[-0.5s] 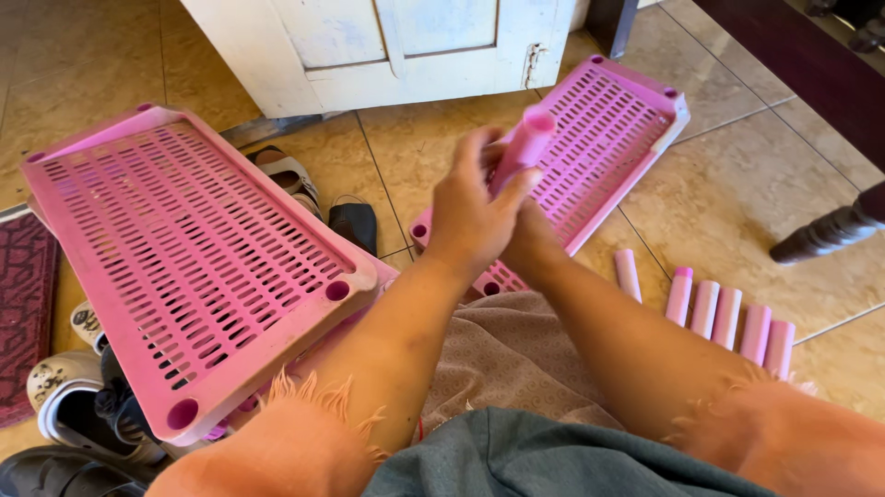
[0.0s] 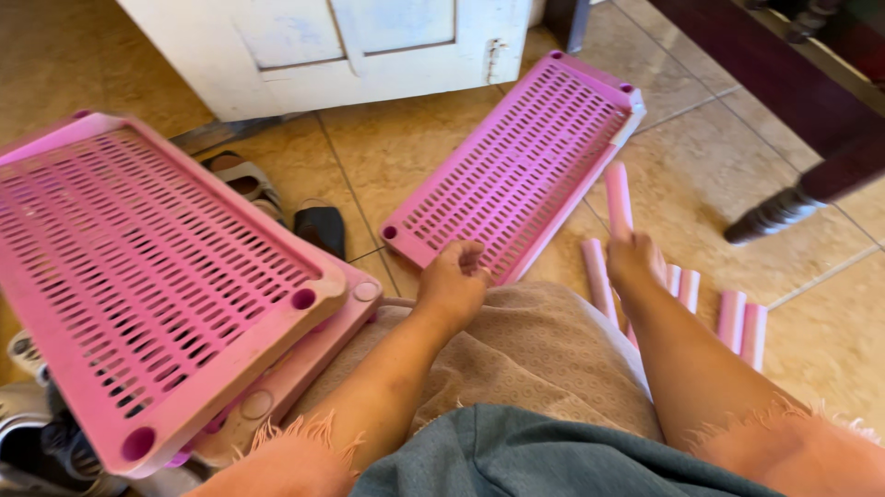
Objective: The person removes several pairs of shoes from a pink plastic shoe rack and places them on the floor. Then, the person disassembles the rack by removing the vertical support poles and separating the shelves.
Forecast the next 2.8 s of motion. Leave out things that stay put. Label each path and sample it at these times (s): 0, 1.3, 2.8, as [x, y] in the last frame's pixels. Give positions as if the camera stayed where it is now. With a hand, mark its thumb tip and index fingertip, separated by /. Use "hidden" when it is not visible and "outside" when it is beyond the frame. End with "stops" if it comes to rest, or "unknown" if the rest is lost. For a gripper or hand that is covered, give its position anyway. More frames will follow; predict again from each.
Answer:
pink plastic support pole: [621, 218] [632, 282] hidden
pink slotted shelf with a white corner: [514, 171] [564, 148] [545, 171]
left hand: [484, 270]/[479, 251] [457, 263]/[419, 262] [483, 226]/[477, 235]
right hand: [616, 234]/[619, 234] [518, 237]/[515, 234] [581, 270]/[572, 267]

